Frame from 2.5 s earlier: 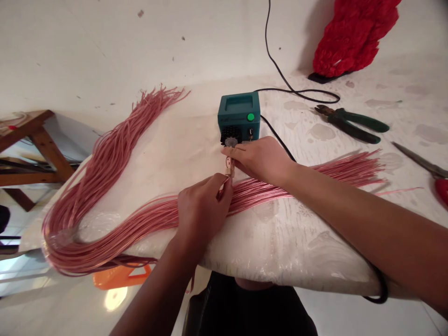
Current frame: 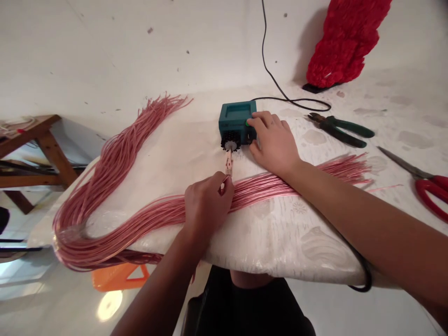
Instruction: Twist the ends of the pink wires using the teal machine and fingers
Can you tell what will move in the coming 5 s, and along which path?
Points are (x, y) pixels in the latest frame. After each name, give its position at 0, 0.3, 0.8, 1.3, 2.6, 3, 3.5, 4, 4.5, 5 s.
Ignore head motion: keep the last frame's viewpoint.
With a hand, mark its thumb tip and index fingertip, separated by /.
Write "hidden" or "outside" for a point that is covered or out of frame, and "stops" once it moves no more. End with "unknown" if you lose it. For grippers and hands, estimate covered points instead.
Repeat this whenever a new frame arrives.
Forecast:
red-handled scissors: (419, 175) (419, 175) (419, 175) (419, 175) hidden (431, 179) outside outside outside outside
single thin pink wire: (226, 181) (224, 181) (222, 184) (217, 199) (202, 271) outside hidden outside outside outside
left hand: (226, 179)/(225, 189) (225, 179)/(223, 190) (223, 182)/(221, 194) (217, 204)/(220, 213) (207, 277)/(206, 309) outside unknown
right hand: (256, 141)/(246, 123) (255, 143)/(246, 124) (257, 143)/(247, 124) (256, 143)/(249, 124) (372, 150)/(360, 144) outside outside outside outside outside

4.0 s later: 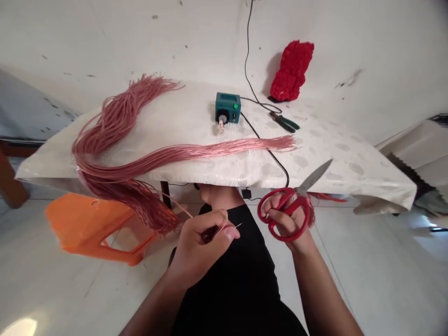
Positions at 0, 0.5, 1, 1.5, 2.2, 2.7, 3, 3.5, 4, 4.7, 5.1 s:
red-handled scissors: (298, 195) (271, 225) (258, 234) (256, 243) (256, 243) (243, 244) (238, 247) (231, 256) (231, 257) (228, 260) (229, 261)
single thin pink wire: (226, 218) (224, 225) (224, 231) (225, 231) (226, 230) (223, 228) (219, 224) (216, 222) (220, 224) stops
left hand: (229, 227)/(232, 244) (231, 230)/(235, 245) (230, 233)/(235, 244) (229, 233)/(230, 248) (231, 234)/(233, 245) (228, 236)/(230, 249) (224, 233)/(220, 253) (222, 230)/(220, 251) (224, 232)/(219, 253) (222, 232)/(217, 256) (220, 233)/(216, 255)
right hand: (269, 211)/(276, 208) (233, 248)/(243, 243) (240, 243)/(240, 254) (223, 256)/(241, 259) (233, 251)/(224, 259) (223, 264)/(217, 267) (222, 270)/(214, 279) (218, 282)/(209, 294) (215, 281)/(211, 280) (210, 284)/(208, 294) (208, 286)/(208, 286)

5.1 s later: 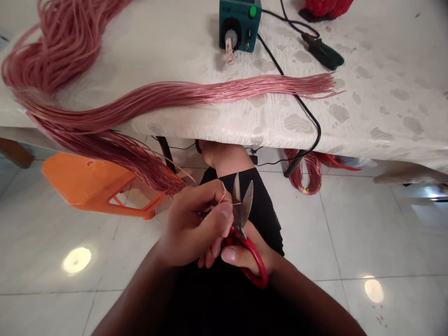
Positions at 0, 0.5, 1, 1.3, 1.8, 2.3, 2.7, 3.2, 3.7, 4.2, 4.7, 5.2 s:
red-handled scissors: (239, 230) (239, 230) (239, 227) (239, 227) (240, 229) (241, 227) (238, 228) (238, 224) (240, 224) (240, 223) (241, 226) (259, 191)
single thin pink wire: (224, 191) (225, 193) (224, 191) (224, 190) (225, 190) (225, 189) (226, 191) (223, 189) (223, 190) (221, 189) (207, 184) (212, 170)
left hand: (230, 202)/(223, 228) (229, 204)/(224, 228) (229, 203)/(225, 227) (229, 199)/(226, 225) (231, 199)/(227, 226) (232, 197)/(227, 226) (230, 201)/(226, 227) (230, 200)/(227, 225) (230, 198)/(229, 225) (229, 198)/(228, 226) (219, 193)/(226, 207) (219, 177)/(226, 192)
right hand: (214, 259)/(214, 253) (211, 257)/(218, 267) (219, 258)/(208, 261) (225, 255)/(205, 255) (221, 260)/(204, 253) (222, 256)/(211, 251) (209, 254)/(213, 261) (210, 254)/(201, 247) (212, 253)/(201, 247) (212, 248)/(203, 245) (228, 243)/(222, 248) (252, 188)/(243, 215)

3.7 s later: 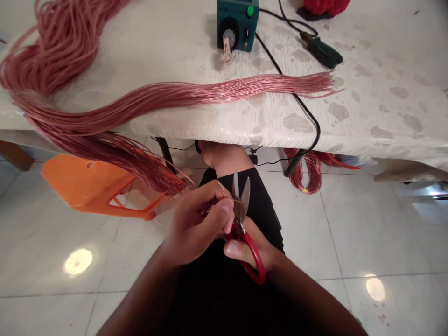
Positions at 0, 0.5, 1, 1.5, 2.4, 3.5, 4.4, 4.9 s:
red-handled scissors: (239, 224) (240, 224) (241, 226) (259, 191) (258, 200) (237, 216) stops
single thin pink wire: (222, 190) (220, 190) (206, 185) (211, 170) (214, 178) (211, 182) stops
left hand: (229, 199)/(228, 226) (228, 198)/(227, 226) (217, 194)/(225, 208) (218, 177)/(225, 193) (220, 179)/(224, 193) (221, 188)/(224, 210) (222, 191)/(219, 211) (222, 192)/(218, 213)
right hand: (211, 254)/(201, 248) (212, 249)/(203, 246) (227, 244)/(222, 249) (251, 188)/(242, 215) (218, 224)/(225, 232) (218, 235)/(219, 241) (220, 241)/(228, 245) (219, 234)/(237, 245)

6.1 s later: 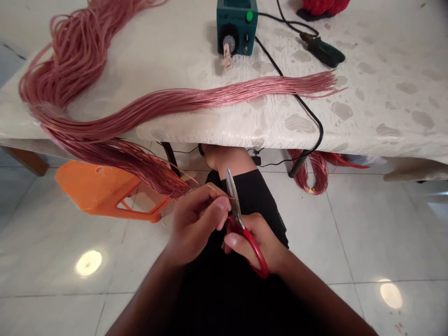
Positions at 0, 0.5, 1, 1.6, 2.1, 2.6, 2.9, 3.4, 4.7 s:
red-handled scissors: (238, 218) (239, 220) (238, 221) (242, 220) (241, 218) (286, 187) (282, 190) (286, 202) (254, 225)
single thin pink wire: (213, 189) (207, 186) (204, 183) (207, 180) (207, 180) (224, 198) (230, 203) (231, 207) (219, 196)
left hand: (224, 196)/(223, 216) (225, 195)/(225, 206) (222, 193)/(223, 203) (228, 189)/(226, 198) (230, 194)/(231, 198) (234, 209)/(239, 216) (240, 213)/(244, 224) (241, 214)/(238, 224) (230, 200)/(237, 209)
right hand: (221, 238)/(230, 250) (223, 240)/(227, 246) (224, 240)/(224, 244) (223, 241)/(227, 245) (223, 237)/(229, 242) (253, 209)/(247, 217) (248, 212)/(248, 227) (246, 220)/(254, 230) (240, 244)/(239, 257)

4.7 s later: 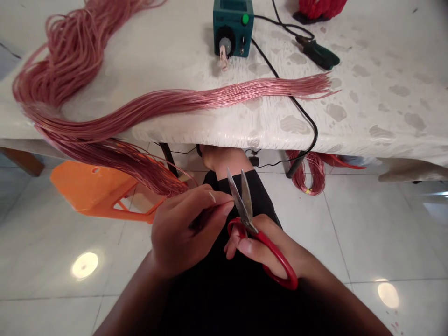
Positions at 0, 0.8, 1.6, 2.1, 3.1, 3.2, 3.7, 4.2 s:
red-handled scissors: (249, 225) (242, 224) (289, 204) (289, 207) (289, 201) (278, 206) (244, 223) (243, 223)
single thin pink wire: (212, 197) (210, 197) (224, 198) (222, 199) (218, 195) (215, 192) (208, 179) (207, 182)
left hand: (224, 201)/(230, 210) (218, 202)/(220, 213) (230, 212)/(232, 225) (230, 210)/(233, 222) (224, 205)/(229, 211) (224, 203)/(229, 208) (223, 191)/(224, 201) (223, 195)/(224, 201)
right hand: (234, 244)/(233, 257) (226, 242)/(243, 247) (242, 219)/(232, 207) (231, 220)/(226, 209) (239, 214)/(247, 222) (235, 220)/(246, 228) (224, 243)/(226, 248) (221, 239)/(227, 244)

